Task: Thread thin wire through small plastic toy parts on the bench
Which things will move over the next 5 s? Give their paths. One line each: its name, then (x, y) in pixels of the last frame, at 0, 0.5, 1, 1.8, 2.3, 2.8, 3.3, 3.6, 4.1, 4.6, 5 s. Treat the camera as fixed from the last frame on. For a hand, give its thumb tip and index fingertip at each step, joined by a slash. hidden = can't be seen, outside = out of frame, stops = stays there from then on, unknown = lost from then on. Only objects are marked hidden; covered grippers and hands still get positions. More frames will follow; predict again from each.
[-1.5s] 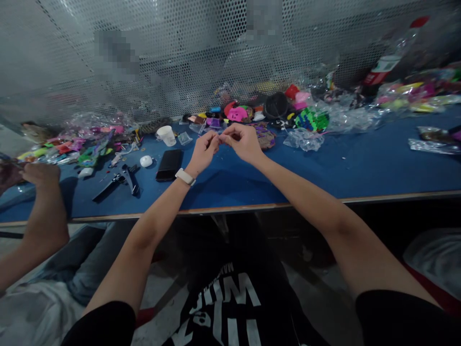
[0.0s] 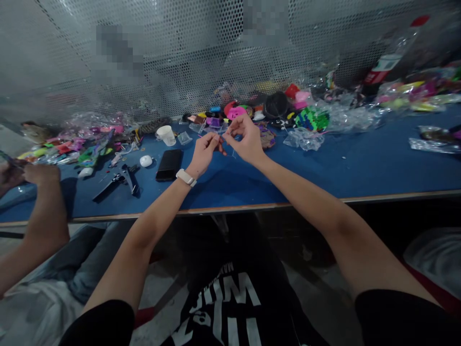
left hand: (221, 132)/(221, 144) (222, 134)/(219, 147) (224, 136)/(217, 146) (224, 136)/(220, 149) (228, 140)/(224, 149) (222, 135)/(220, 147) (221, 135)/(219, 148) (220, 134)/(220, 147) (219, 139)/(220, 147) (218, 141)/(219, 150) (222, 138)/(220, 149)
right hand: (217, 134)/(222, 127) (219, 136)/(216, 137) (213, 136)/(221, 133) (216, 145)/(224, 142) (220, 123)/(229, 141) (215, 129)/(223, 140) (218, 137)/(215, 140) (219, 139)/(218, 142) (223, 150)/(217, 134) (220, 148)/(223, 146) (219, 137)/(225, 148)

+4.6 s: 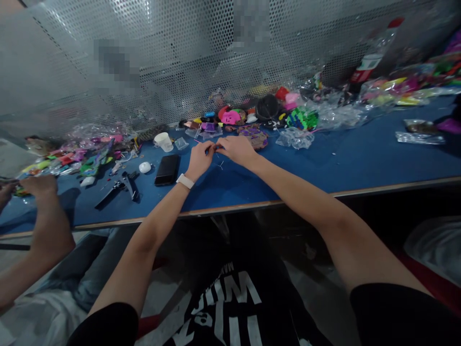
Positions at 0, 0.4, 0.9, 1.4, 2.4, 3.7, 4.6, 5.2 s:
right hand: (216, 151)/(218, 149) (214, 141)/(220, 151) (212, 133)/(220, 145) (212, 149)/(207, 148) (213, 150)/(211, 135) (213, 127)/(218, 144) (210, 132)/(221, 142) (213, 142)/(212, 140)

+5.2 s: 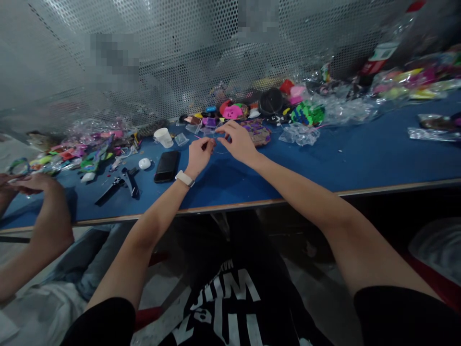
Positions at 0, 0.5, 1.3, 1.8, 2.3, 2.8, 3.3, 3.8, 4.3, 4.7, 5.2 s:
thin wire with small red and pink plastic toy parts: (215, 141) (217, 144) (218, 139) (217, 141) (215, 137) (219, 138) (221, 143) (202, 139) (213, 138) (216, 138) (217, 141)
left hand: (216, 136)/(214, 149) (221, 137)/(218, 147) (220, 137)/(217, 149) (223, 135)/(216, 149) (216, 128)/(213, 145) (212, 125)/(213, 143) (227, 139)/(219, 150) (196, 122)/(200, 139) (213, 132)/(211, 146) stops
right hand: (213, 138)/(213, 136) (217, 139)/(212, 143) (217, 145)/(214, 135) (212, 150)/(216, 140) (211, 133)/(216, 137) (217, 127)/(218, 136) (212, 130)/(224, 143) (204, 146)/(201, 142) (213, 141)/(207, 135) (214, 139)/(213, 141) (216, 144)/(216, 133)

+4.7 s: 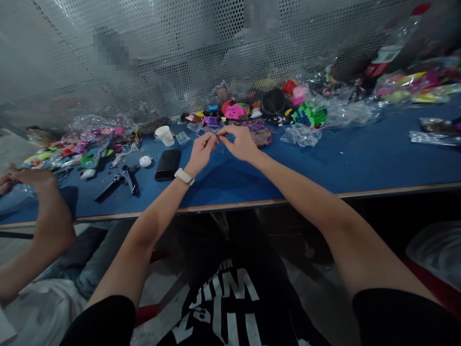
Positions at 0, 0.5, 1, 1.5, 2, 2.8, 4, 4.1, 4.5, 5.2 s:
thin wire with small red and pink plastic toy parts: (218, 137) (219, 140) (219, 145) (220, 139) (228, 144) (219, 140) (220, 138) (220, 139) stops
left hand: (217, 133)/(215, 146) (218, 134)/(215, 147) (221, 134)/(219, 149) (221, 134)/(218, 147) (228, 148)/(223, 154) (219, 132)/(217, 146) (218, 138)/(217, 147) (218, 138)/(217, 148) (221, 141)/(221, 148) (222, 140)/(223, 148)
right hand: (215, 138)/(215, 140) (217, 143)/(218, 132) (217, 147)/(219, 137) (212, 139)/(224, 142) (217, 137)/(231, 143) (217, 140)/(218, 139) (215, 141)/(223, 143) (217, 140)/(224, 144) (221, 134)/(225, 144) (217, 139)/(229, 146)

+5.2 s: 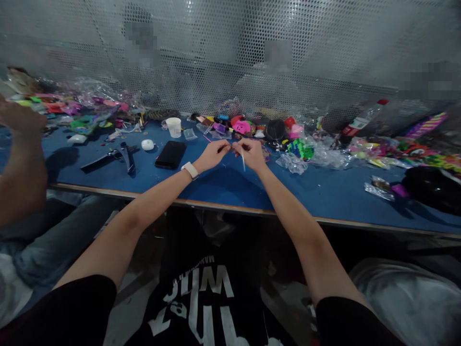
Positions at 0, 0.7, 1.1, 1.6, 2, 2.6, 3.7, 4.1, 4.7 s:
right hand: (230, 143)/(235, 153) (222, 146)/(229, 147) (223, 147)/(225, 149) (224, 143)/(226, 149) (227, 153)/(230, 153) (225, 146)/(233, 153) (224, 144)/(225, 145) stops

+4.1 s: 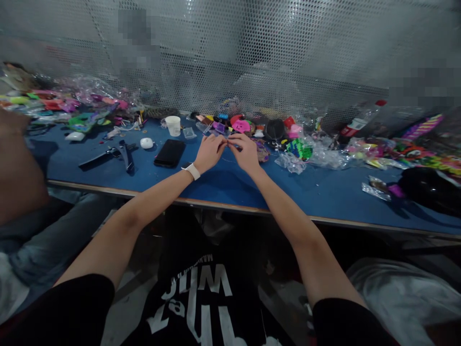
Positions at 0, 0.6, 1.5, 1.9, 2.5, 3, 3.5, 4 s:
thin wire with small red and pink plastic toy parts: (228, 141) (227, 143) (228, 146) (229, 147) (233, 150) (227, 144) (228, 147) (229, 149)
left hand: (225, 143)/(226, 145) (225, 143)/(225, 146) (225, 144)/(226, 147) (225, 146)/(226, 149) (231, 150)/(231, 153) (225, 145)/(226, 147) (226, 143)/(226, 146) (228, 144)/(228, 147)
right hand: (224, 142)/(223, 145) (225, 142)/(226, 147) (222, 151)/(228, 143) (223, 145)/(231, 149) (229, 136)/(235, 152) (224, 144)/(226, 146) (223, 141)/(229, 152) (222, 152)/(230, 151)

